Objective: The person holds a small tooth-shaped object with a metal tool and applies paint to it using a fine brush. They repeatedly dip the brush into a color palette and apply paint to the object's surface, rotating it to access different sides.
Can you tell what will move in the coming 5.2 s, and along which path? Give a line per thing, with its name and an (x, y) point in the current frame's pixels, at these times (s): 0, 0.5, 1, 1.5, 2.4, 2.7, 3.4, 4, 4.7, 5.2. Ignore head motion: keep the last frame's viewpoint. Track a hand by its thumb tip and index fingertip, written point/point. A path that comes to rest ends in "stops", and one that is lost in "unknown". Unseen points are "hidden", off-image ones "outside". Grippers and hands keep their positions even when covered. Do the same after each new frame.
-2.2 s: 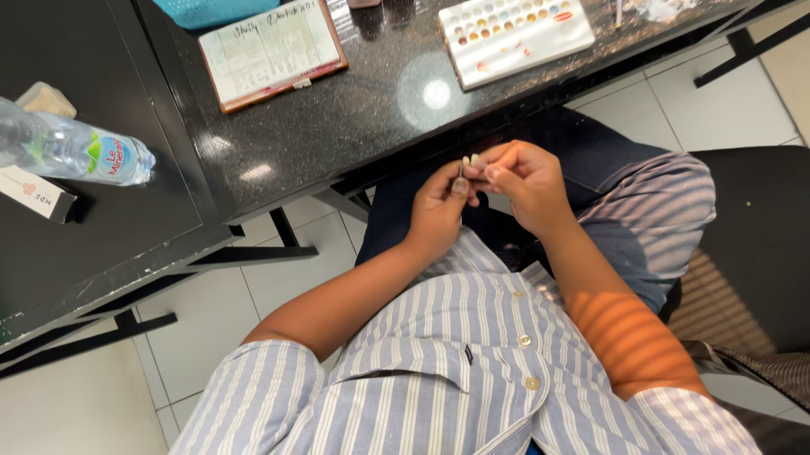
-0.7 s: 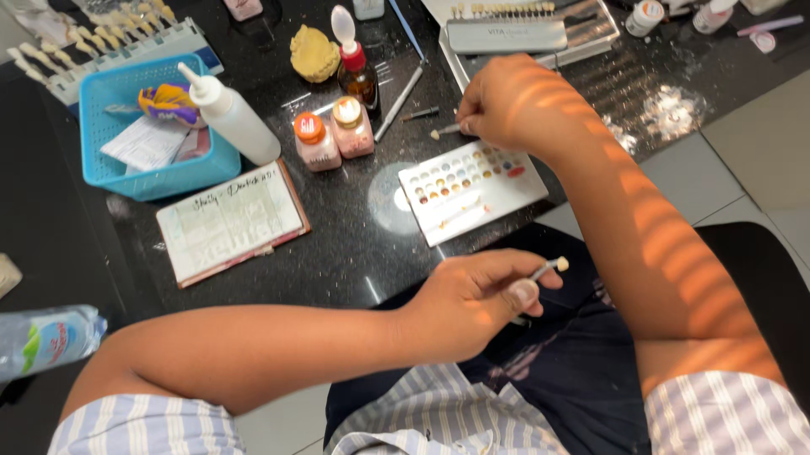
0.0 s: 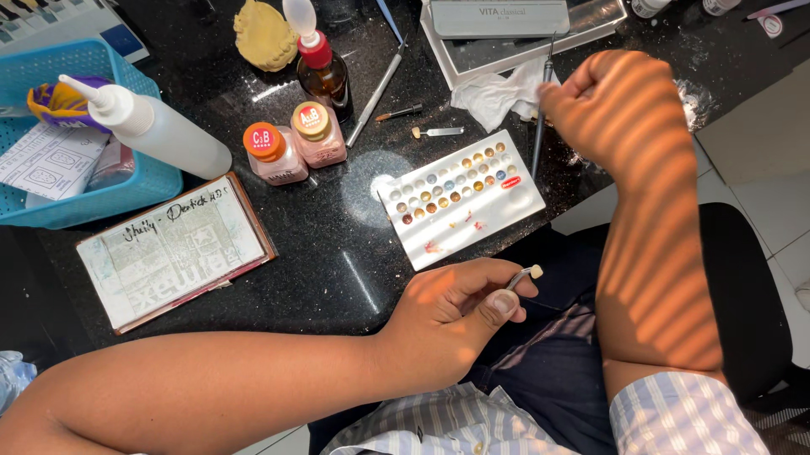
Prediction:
curved metal tweezers with tooth crown: (520, 276) (532, 310) (534, 300) (541, 301) (541, 304) (533, 304) (527, 302) (527, 300) (555, 345) (565, 348)
fine dark blue paintbrush: (540, 124) (627, 130) (672, 129) (599, 152) (603, 144) (641, 111) (624, 116) (642, 122) (641, 147) (545, 229)
left hand: (514, 294)/(526, 287) (526, 324)/(538, 317) (529, 314)/(540, 306) (529, 313)/(550, 308) (524, 321)/(548, 314) (514, 319)/(540, 318) (509, 314)/(535, 313) (514, 312)/(533, 310) (538, 358)/(552, 352) (537, 368)/(556, 354)
right hand: (554, 97)/(576, 116) (648, 112)/(643, 100) (646, 132)/(631, 111) (544, 160)/(550, 149) (548, 157)/(549, 145) (595, 108)/(604, 113) (563, 113)/(582, 111) (570, 123)/(590, 131) (579, 142)/(605, 135) (486, 225)/(510, 216)

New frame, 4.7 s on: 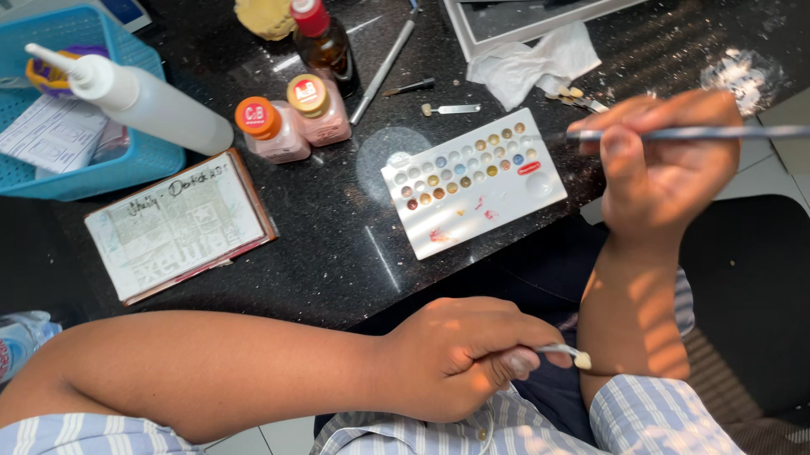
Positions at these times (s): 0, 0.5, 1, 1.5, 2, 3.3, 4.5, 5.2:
curved metal tweezers with tooth crown: (561, 349) (571, 354) (570, 348) (567, 346) (509, 264) (481, 271) (499, 305) (497, 301)
fine dark blue paintbrush: (683, 133) (560, 223) (557, 222) (562, 220) (711, 244) (670, 404) outside (624, 428)
left hand: (541, 362)/(557, 356) (539, 371)/(562, 359) (543, 366)/(565, 359) (542, 361)/(563, 356) (496, 291)/(521, 273) (485, 306)/(508, 276) (498, 341)/(517, 317) (497, 328)/(514, 309)
right hand: (609, 124)/(641, 118) (495, 215)/(522, 206) (490, 214)/(514, 208) (495, 219)/(519, 211) (666, 238)/(687, 239) (560, 303)/(585, 269) (543, 433)/(595, 413) (600, 384)/(556, 395)

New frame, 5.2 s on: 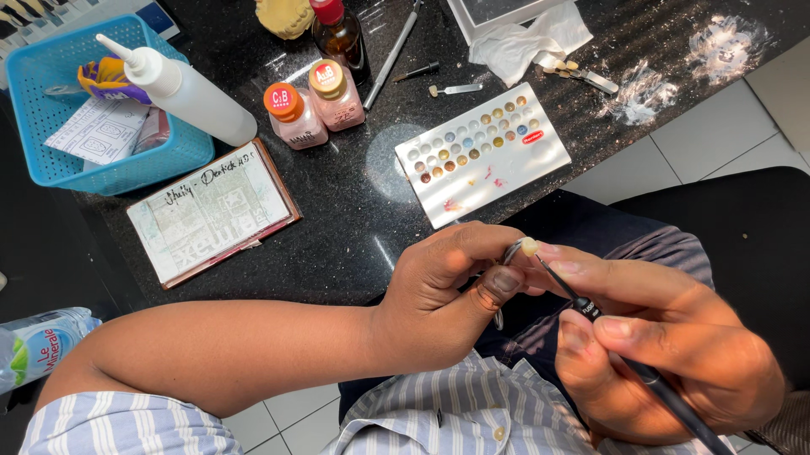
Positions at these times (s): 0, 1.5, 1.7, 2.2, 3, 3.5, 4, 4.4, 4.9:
curved metal tweezers with tooth crown: (513, 250) (521, 245) (522, 245) (524, 243) (523, 244) (525, 245) stops
fine dark blue paintbrush: (645, 373) (652, 368) (654, 367) (655, 367) (662, 363) (670, 372) stops
right hand: (618, 333)/(576, 350) (614, 323)/(583, 337) (620, 324)/(607, 349) (616, 322)/(602, 351) (626, 317)/(582, 321) (630, 321)/(591, 273) (632, 332)/(626, 295) (586, 298)/(605, 290) (585, 295)/(581, 279)

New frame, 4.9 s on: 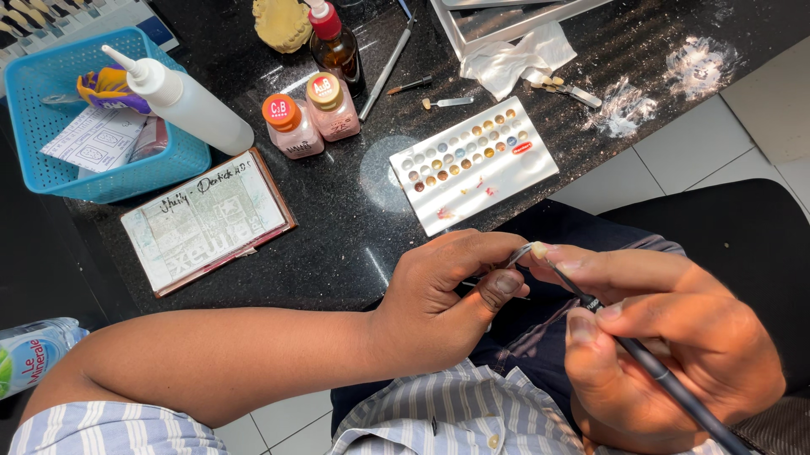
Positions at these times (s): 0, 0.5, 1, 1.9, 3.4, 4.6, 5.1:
fine dark blue paintbrush: (657, 369) (666, 368) (653, 366) (666, 370) (621, 367) (629, 367) (622, 365)
right hand: (575, 298)/(570, 283) (590, 306)/(633, 295) (577, 301)/(565, 264) (590, 330)/(629, 306) (560, 326)/(595, 327) (575, 301)/(631, 297) (574, 311)/(619, 302)

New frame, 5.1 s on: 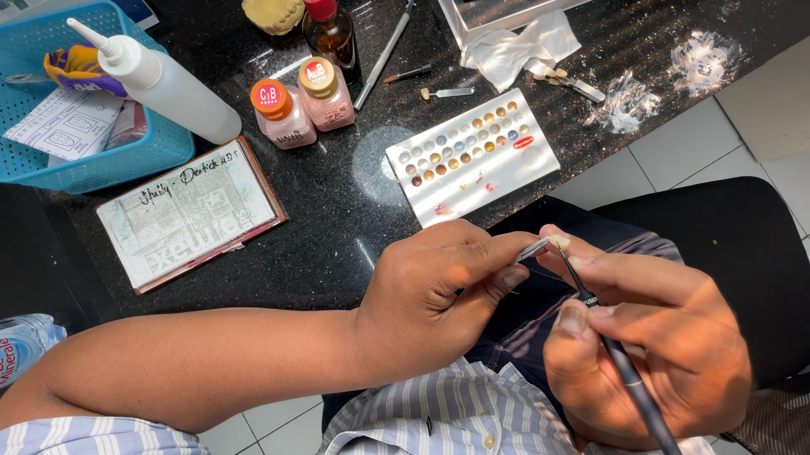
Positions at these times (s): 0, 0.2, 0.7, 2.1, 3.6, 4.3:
fine dark blue paintbrush: (626, 370) (617, 369) (679, 367) (644, 369) (668, 369) (687, 370)
left hand: (520, 281)/(536, 244) (520, 278)/(536, 244) (522, 278)/(550, 243) (508, 272)/(547, 272) (520, 278)/(542, 246) (520, 284)/(539, 247)
right hand: (577, 314)/(624, 305) (559, 298)/(613, 300) (612, 315)/(666, 300) (563, 320)/(604, 301) (601, 318)/(635, 302) (619, 306)/(649, 295)

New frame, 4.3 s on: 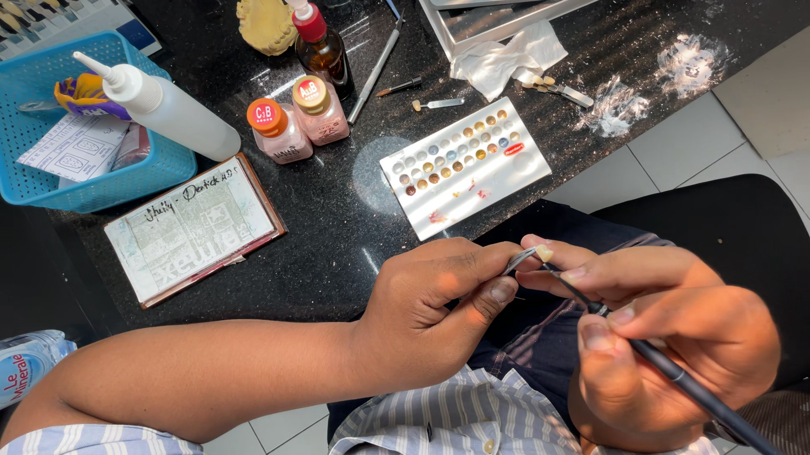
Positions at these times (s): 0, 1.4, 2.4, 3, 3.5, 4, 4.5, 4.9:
curved metal tweezers with tooth crown: (521, 257) (522, 255) (523, 255) (481, 205) (409, 138) (415, 133) (419, 137) (425, 142)
fine dark blue paintbrush: (671, 369) (671, 362) (669, 361) (680, 202) (567, 211) (556, 210) (553, 211) (586, 198)
left hand: (511, 289)/(529, 252) (509, 288)/(526, 249) (511, 286)/(525, 253) (478, 244)/(500, 207) (420, 182)/(434, 137) (423, 186)/(428, 136) (424, 188)/(433, 140) (433, 189)/(440, 147)
right hand: (602, 308)/(633, 296) (597, 296)/(637, 281) (600, 294)/(639, 279) (609, 159)/(628, 151) (473, 196)/(503, 191) (458, 203)/(492, 199) (461, 202)/(487, 203) (486, 205)/(526, 195)

